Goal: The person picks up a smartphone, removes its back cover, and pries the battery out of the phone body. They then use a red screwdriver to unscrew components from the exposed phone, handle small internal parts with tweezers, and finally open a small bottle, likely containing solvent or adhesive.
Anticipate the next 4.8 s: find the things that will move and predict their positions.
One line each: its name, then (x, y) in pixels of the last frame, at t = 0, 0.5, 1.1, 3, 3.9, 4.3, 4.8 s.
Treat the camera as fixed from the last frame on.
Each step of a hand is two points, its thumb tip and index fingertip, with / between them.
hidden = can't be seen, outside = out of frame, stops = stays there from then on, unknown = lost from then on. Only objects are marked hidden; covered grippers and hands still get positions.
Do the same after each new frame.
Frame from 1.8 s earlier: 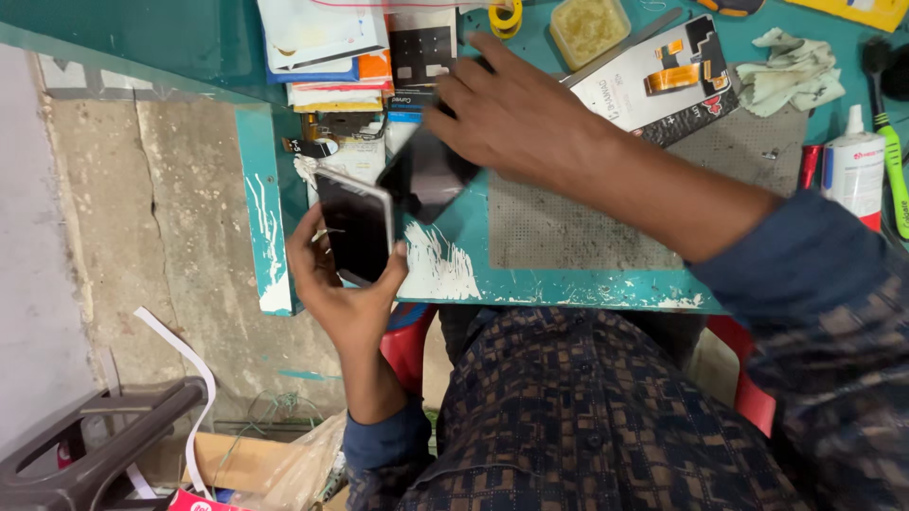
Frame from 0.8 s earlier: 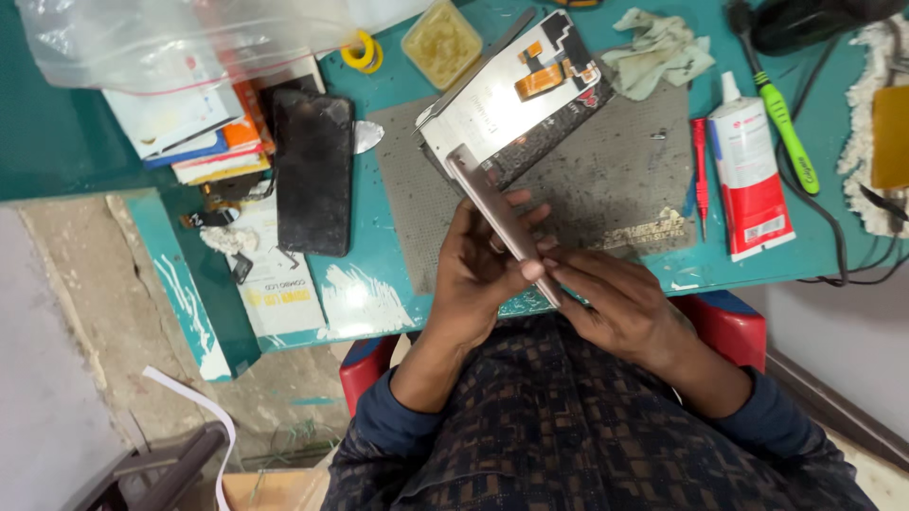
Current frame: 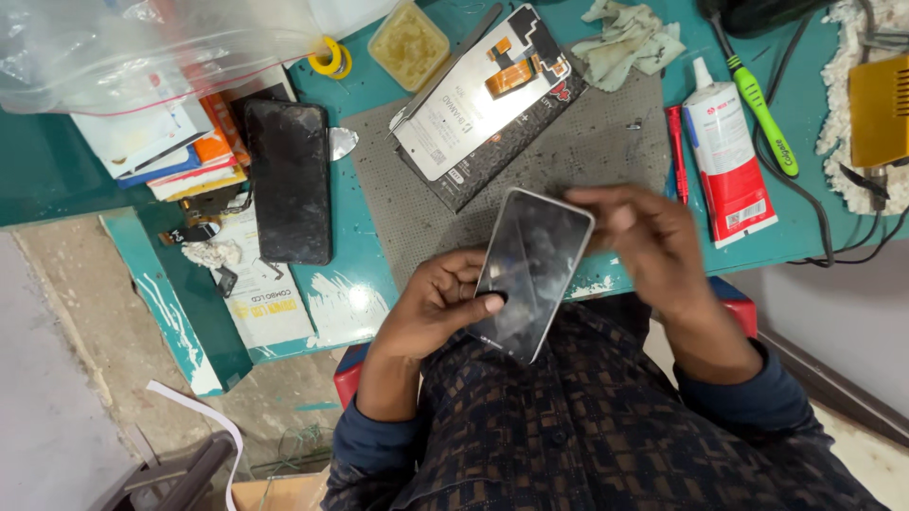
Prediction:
rose-gold smartphone: (531, 274) (435, 236) (417, 249) (461, 210) (455, 229) (459, 225) (460, 223)
white LCD panel with orange flex cable: (480, 94) (465, 97) (453, 113) stops
red and white glue tube: (726, 159) (726, 159) (708, 124) (670, 83) stops
small metal blade: hidden hidden hidden hidden (552, 270) (573, 262) (573, 268)
left hand: (497, 300)/(508, 263) (435, 269)/(436, 226) (431, 290)/(428, 247) (490, 253)/(476, 223) (510, 273)/(464, 220) (516, 271)/(471, 211) (516, 270)/(471, 210)
right hand: (600, 212)/(575, 187) (487, 158)/(481, 100) (664, 154)/(707, 99) (711, 174)/(720, 175) (568, 261)/(575, 248) (568, 260)/(583, 246) (565, 263)/(584, 255)

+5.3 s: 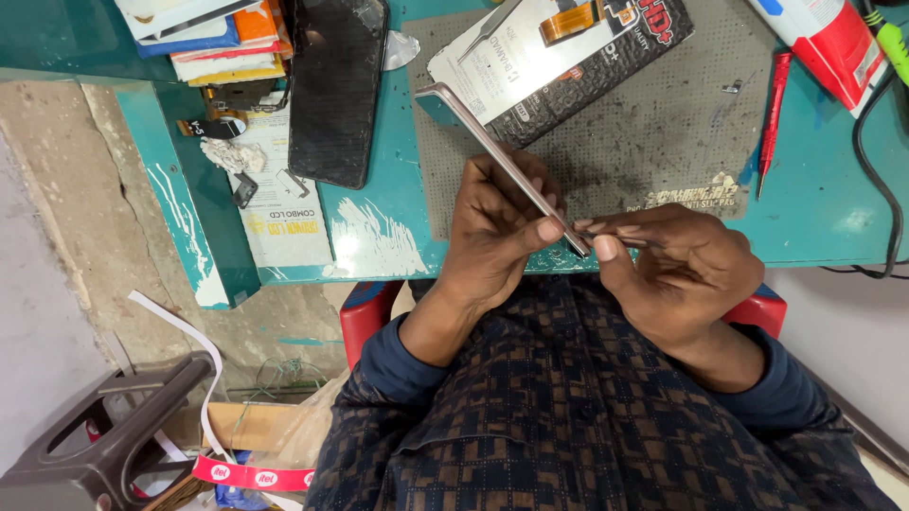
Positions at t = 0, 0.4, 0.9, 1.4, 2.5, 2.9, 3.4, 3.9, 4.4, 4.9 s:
rose-gold smartphone: (504, 170) (493, 167) (507, 162) (507, 163) (497, 145) (498, 144) (499, 139) (493, 131) (478, 128) (469, 173)
small metal blade: (619, 240) (627, 232) (635, 222) (627, 203) (625, 141) stops
SIM card tray: hidden hidden hidden hidden hidden hidden (567, 192) (565, 187) (601, 159) (636, 118)
left hand: (559, 229)/(519, 171) (559, 222)/(513, 167) (562, 224)/(523, 163) (561, 226)/(523, 170) (550, 195)/(509, 124) (552, 191)/(507, 136) (551, 184)/(505, 135) (544, 179)/(497, 128) (531, 177)/(477, 122) (498, 225)/(476, 181)
right hand: (604, 236)/(629, 226) (576, 245)/(608, 249) (617, 223)/(634, 231) (617, 210)/(624, 205) (581, 202)/(581, 185) (572, 209)/(570, 180) (567, 208)/(564, 175) (579, 190)/(565, 174) (629, 160)/(622, 140) (668, 125)/(666, 105)

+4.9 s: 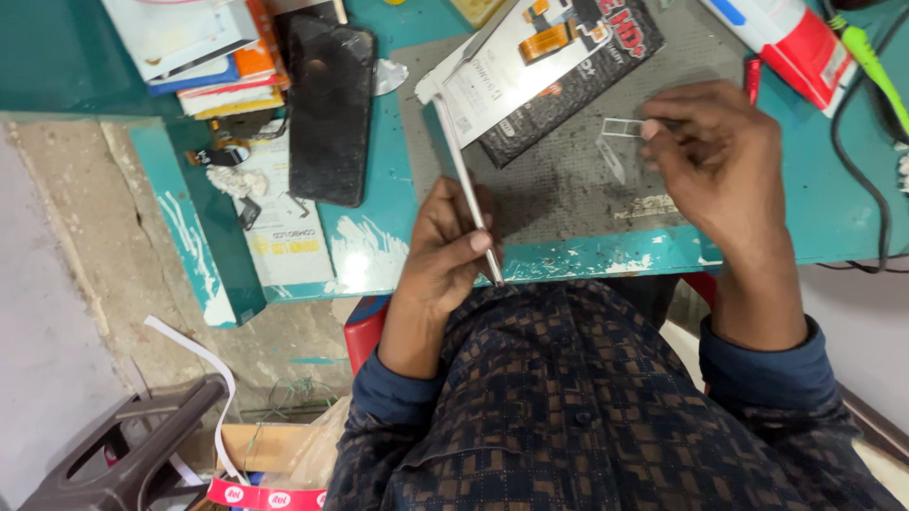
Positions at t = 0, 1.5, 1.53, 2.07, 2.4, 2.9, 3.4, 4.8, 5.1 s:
rose-gold smartphone: (463, 187) (542, 154) (541, 153) (531, 150) (529, 149) (532, 152) (534, 152) (546, 164) (551, 167)
left hand: (494, 236)/(471, 195) (574, 213)/(562, 122) (573, 211)/(561, 119) (564, 212)/(550, 120) (554, 206)/(549, 127) (558, 211)/(552, 127) (562, 211)/(550, 120) (573, 226)/(557, 129) (580, 232)/(562, 128)
right hand: (654, 132)/(650, 113) (578, 210)/(571, 159) (577, 207)/(570, 157) (567, 207)/(560, 161) (570, 204)/(557, 161) (569, 218)/(558, 159) (571, 217)/(561, 160) (569, 214)/(571, 74) (574, 188)/(573, 77)

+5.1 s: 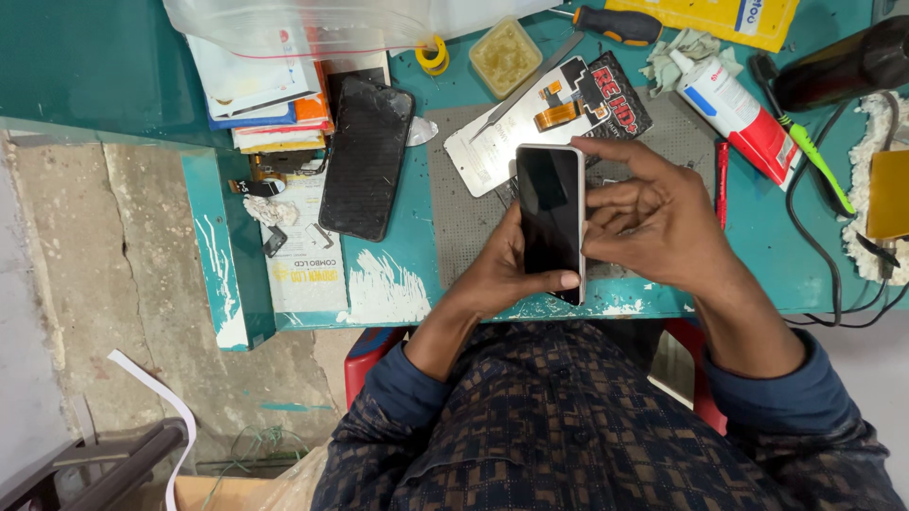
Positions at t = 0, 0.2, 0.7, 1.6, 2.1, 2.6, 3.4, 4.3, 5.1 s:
rose-gold smartphone: (551, 220) (556, 224) (565, 238) (539, 248) (535, 266) (533, 216) (519, 226) (509, 218) (512, 212)
left hand: (575, 280)/(559, 188) (576, 284)/(561, 190) (581, 300)/(563, 192) (517, 305)/(517, 204) (495, 319)/(520, 218) (483, 207)/(403, 141) (511, 204)/(491, 166) (531, 219)/(451, 164) (538, 214)/(461, 154)
right hand: (573, 239)/(575, 146) (585, 217)/(584, 151) (610, 193)/(611, 169) (620, 248)/(635, 206) (607, 256)/(591, 204) (599, 261)/(612, 179) (559, 302)/(576, 243) (562, 281)/(570, 254) (564, 269)/(564, 251)

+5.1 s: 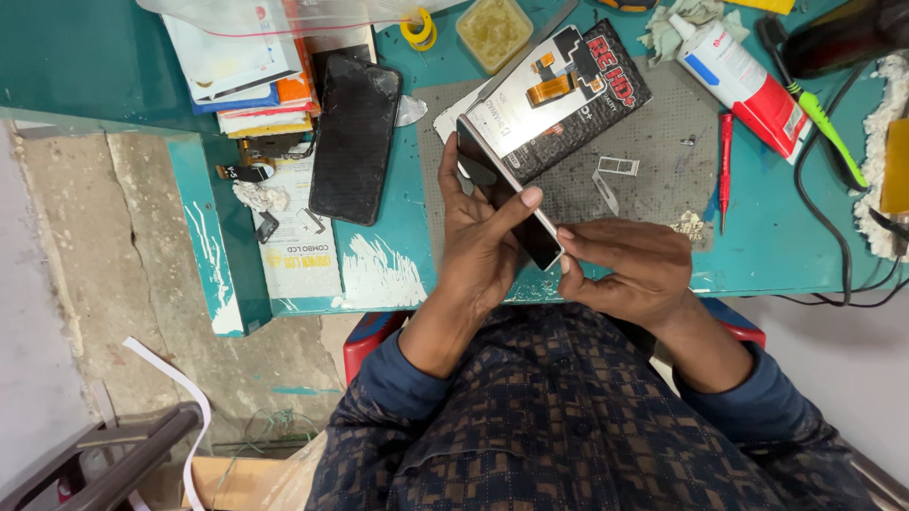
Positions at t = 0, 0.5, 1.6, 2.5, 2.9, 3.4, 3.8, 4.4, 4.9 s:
rose-gold smartphone: (508, 193) (511, 193) (512, 200) (507, 201) (518, 208) (532, 211) (539, 212) (527, 204) (522, 198)
left hand: (534, 195)/(456, 135) (540, 202)/(454, 134) (555, 221)/(455, 130) (536, 228)/(456, 133) (557, 238)/(478, 136) (570, 249)/(497, 143) (582, 252)/(508, 144) (549, 241)/(486, 125) (538, 222)/(468, 119)
right hand: (562, 251)/(561, 232) (561, 252)/(562, 237) (573, 267)/(581, 204) (547, 254)/(571, 198) (552, 241)/(582, 201) (551, 241)/(559, 140) (563, 211)/(555, 158) (578, 218)/(565, 151) (574, 272)/(564, 215)

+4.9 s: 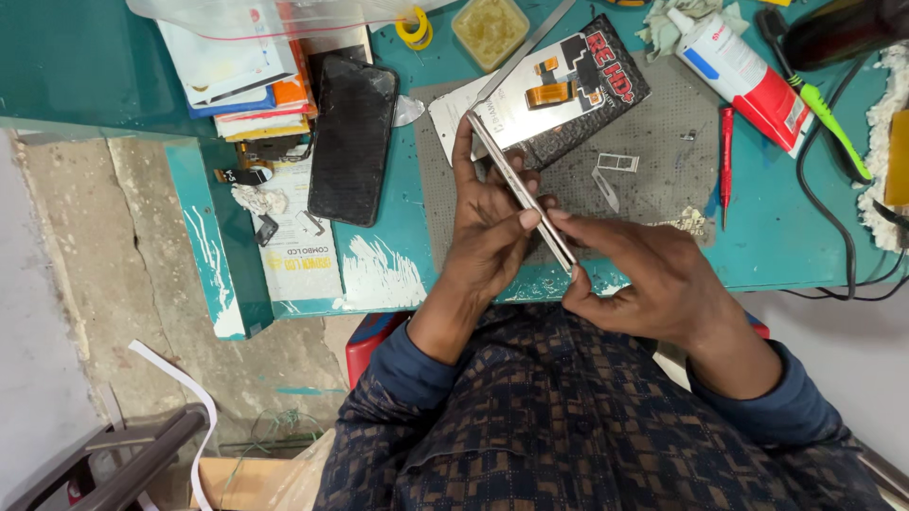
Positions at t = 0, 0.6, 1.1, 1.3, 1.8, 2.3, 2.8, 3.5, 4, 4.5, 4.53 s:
rose-gold smartphone: (521, 196) (505, 188) (507, 192) (509, 194) (514, 187) (547, 207) (548, 206) (553, 206) (504, 202) stops
rose-gold phone back cover: (524, 194) (509, 187) (512, 188) (514, 186) (521, 184) hidden hidden hidden (516, 189) (536, 171) (536, 171)
left hand: (538, 220)/(466, 117) (508, 209)/(473, 121) (518, 206)/(466, 114) (530, 212)/(461, 111) (545, 224)/(446, 103) (562, 258)/(505, 130) (544, 257)/(523, 136) (553, 252)/(519, 132) (527, 237)/(482, 96) (519, 238)/(492, 99) (519, 237)/(493, 98)
right hand: (575, 269)/(564, 213) (562, 283)/(568, 227) (560, 262)/(562, 231) (565, 263)/(559, 228) (577, 260)/(567, 203) (598, 209)/(604, 182) (601, 218)/(604, 197) (598, 204)/(608, 151) (543, 278)/(546, 216) (573, 250)/(567, 202) (573, 251)/(568, 202)

